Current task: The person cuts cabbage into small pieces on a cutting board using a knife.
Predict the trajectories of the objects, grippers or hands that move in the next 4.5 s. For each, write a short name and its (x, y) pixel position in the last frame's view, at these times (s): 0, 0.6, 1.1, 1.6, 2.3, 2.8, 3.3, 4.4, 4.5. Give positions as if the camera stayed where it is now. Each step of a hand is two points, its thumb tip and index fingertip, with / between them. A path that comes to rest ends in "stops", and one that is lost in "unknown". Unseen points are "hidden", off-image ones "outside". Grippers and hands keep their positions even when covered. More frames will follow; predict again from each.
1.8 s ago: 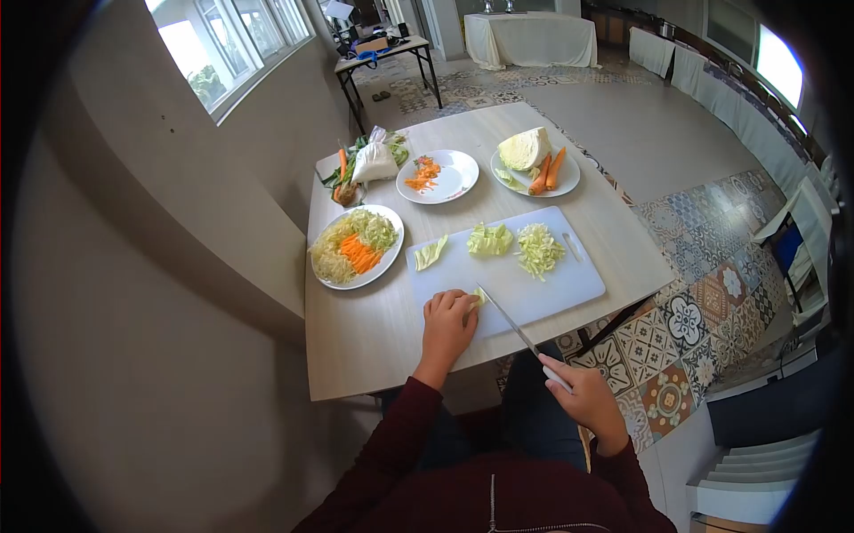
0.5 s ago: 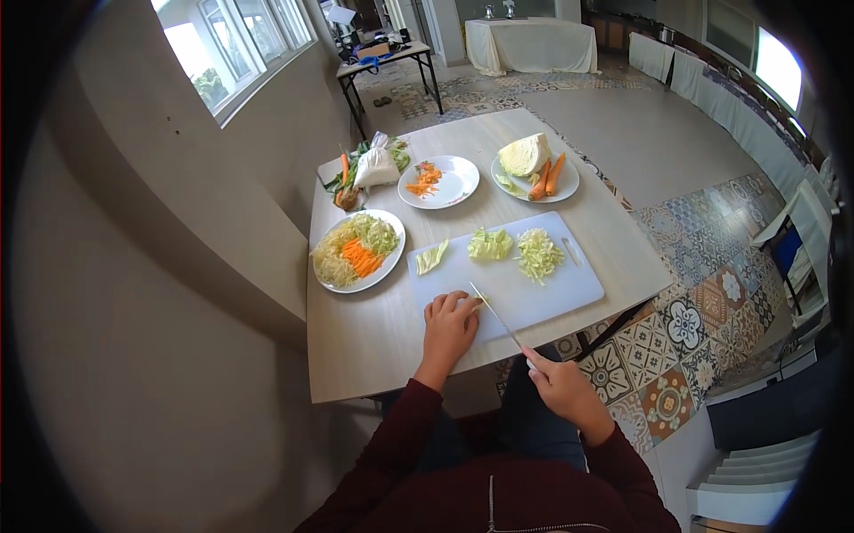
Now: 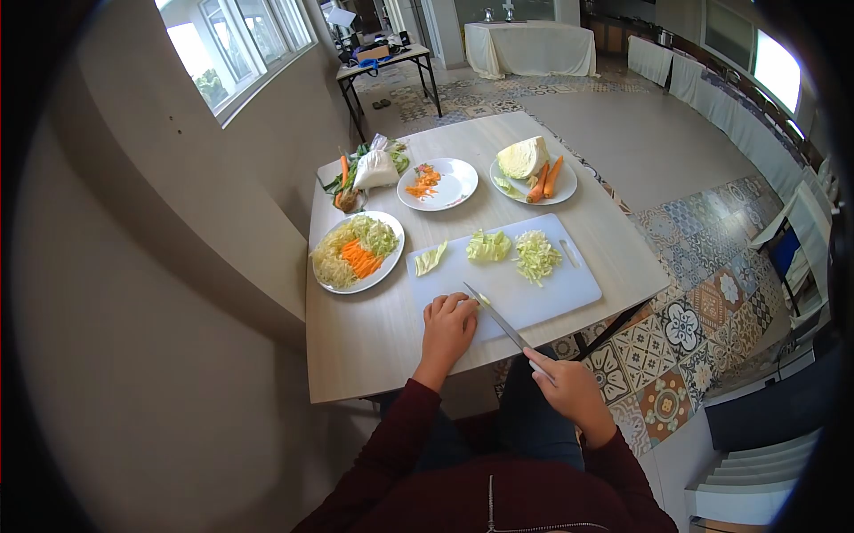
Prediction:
right hand: (538, 374)/(528, 350) (539, 369)/(532, 343) (534, 374)/(527, 348) (538, 377)/(531, 352) (533, 368)/(523, 345) (539, 368)/(531, 344) (533, 373)/(526, 348) (525, 363)/(517, 338) (521, 358)/(513, 334)

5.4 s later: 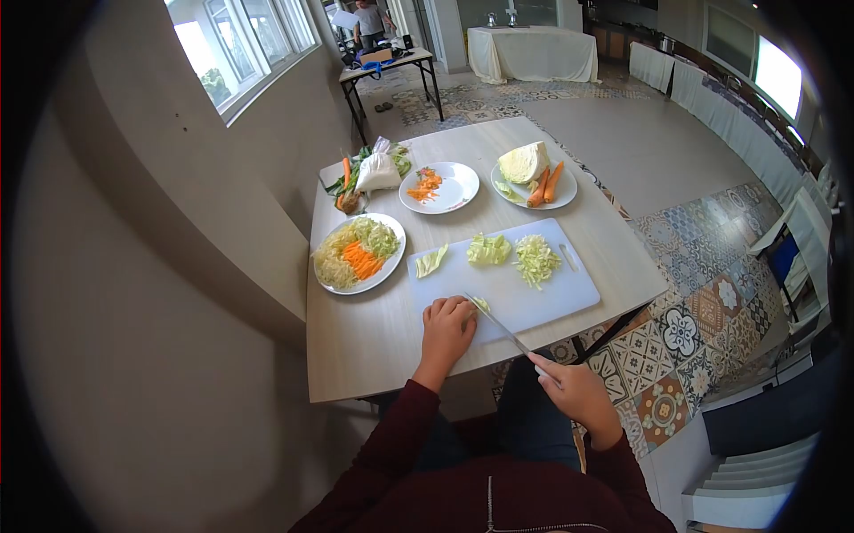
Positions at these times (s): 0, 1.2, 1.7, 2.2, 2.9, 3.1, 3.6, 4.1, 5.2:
kitchen knife with white handle: (512, 338) (516, 335) (509, 339) (503, 336) (540, 333) (558, 317) (564, 320) (565, 322) (507, 339)
left hand: (471, 320)/(473, 309) (472, 318)/(472, 307) (472, 319)/(472, 307) (472, 318)/(471, 307) (471, 319)/(469, 306) (471, 317)/(471, 302) (523, 291)/(529, 276) (463, 304)/(458, 287) (468, 318)/(470, 307)
right hand: (542, 378)/(532, 355) (540, 378)/(535, 351) (536, 381)/(528, 355) (529, 375)/(520, 351) (567, 375)/(560, 352) (581, 362)/(578, 337) (582, 366)/(578, 341) (583, 367)/(585, 340) (535, 379)/(525, 354)

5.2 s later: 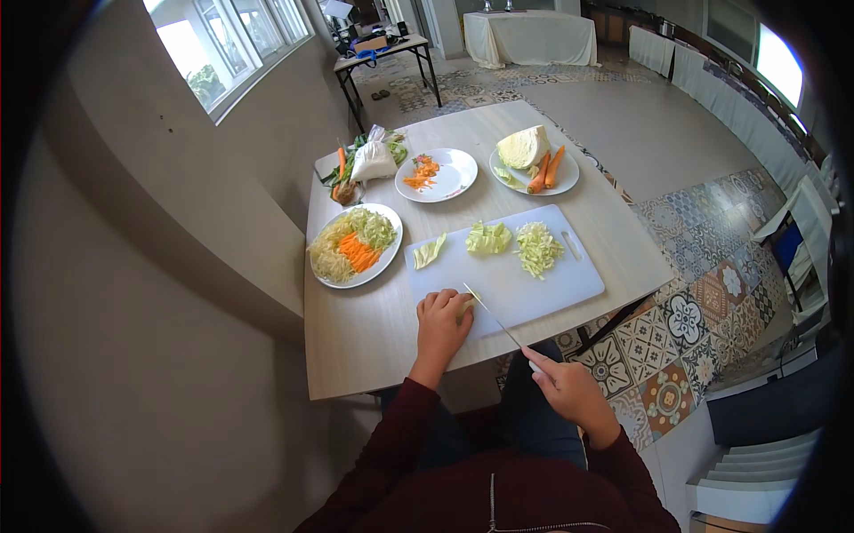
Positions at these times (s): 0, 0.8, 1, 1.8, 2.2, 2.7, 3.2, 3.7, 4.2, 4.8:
kitchen knife with white handle: (508, 333) (499, 324) (503, 327) (507, 324) (503, 331) (500, 332) (489, 319) (505, 318) (502, 324) (508, 328)
right hand: (537, 374)/(526, 348) (526, 360)/(514, 335) (532, 368)/(520, 342) (535, 366)/(527, 336) (532, 373)/(522, 346) (526, 371)/(517, 345) (516, 359)/(506, 332) (528, 352)/(516, 326) (524, 364)/(512, 342) (535, 369)/(526, 342)

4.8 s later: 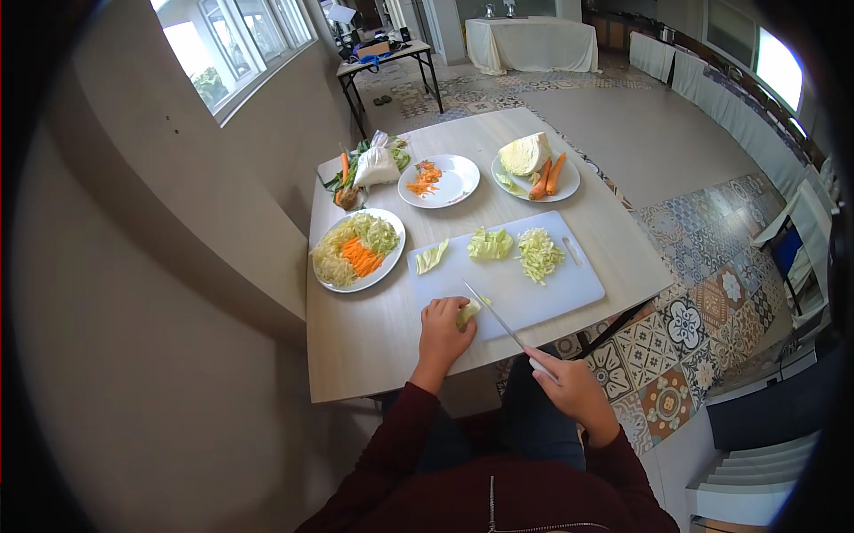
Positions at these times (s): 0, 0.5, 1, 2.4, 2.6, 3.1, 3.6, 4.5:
kitchen knife with white handle: (510, 332) (511, 339) (511, 336) (524, 346) (527, 347) (522, 337) (515, 345) (518, 352)
right hand: (536, 372)/(527, 346) (538, 378)/(529, 353) (540, 374)/(530, 350) (563, 389)/(551, 363) (568, 392)/(555, 364) (556, 387)/(547, 356) (549, 389)/(539, 363) (550, 398)/(540, 372)

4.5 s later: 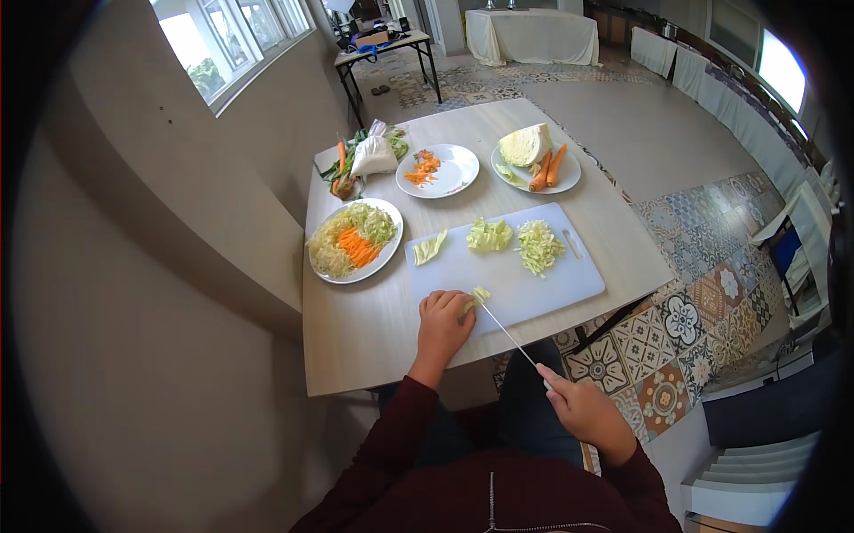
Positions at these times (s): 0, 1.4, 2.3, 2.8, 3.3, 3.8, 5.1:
kitchen knife with white handle: (518, 346) (548, 335) (522, 343) (518, 341) (512, 333) (512, 337) (517, 340)
right hand: (550, 393)/(540, 366) (572, 381)/(565, 352) (550, 386)/(542, 357) (547, 385)/(539, 356) (542, 376)/(533, 350) (544, 385)/(534, 357) (547, 386)/(539, 360)

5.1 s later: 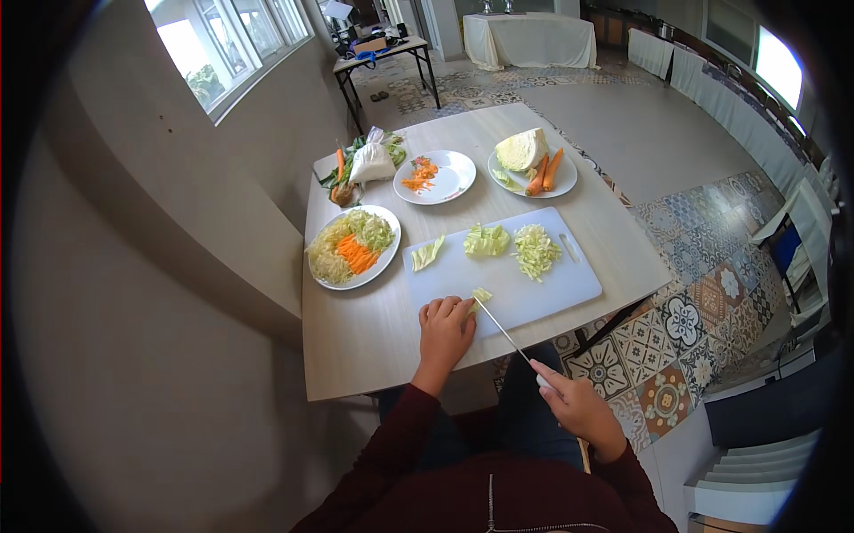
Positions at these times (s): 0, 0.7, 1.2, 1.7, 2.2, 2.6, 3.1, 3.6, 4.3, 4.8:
kitchen knife with white handle: (514, 344) (505, 333) (513, 345) (512, 340) (516, 339) (513, 337) (520, 343) (516, 346) (497, 330) (509, 343)
right hand: (543, 390)/(535, 363) (533, 376)/(524, 350) (544, 391)/(534, 362) (542, 385)/(532, 357) (542, 383)/(538, 356) (542, 387)/(535, 360) (547, 387)/(540, 359) (543, 388)/(535, 360) (523, 372)/(514, 347) (541, 390)/(533, 363)

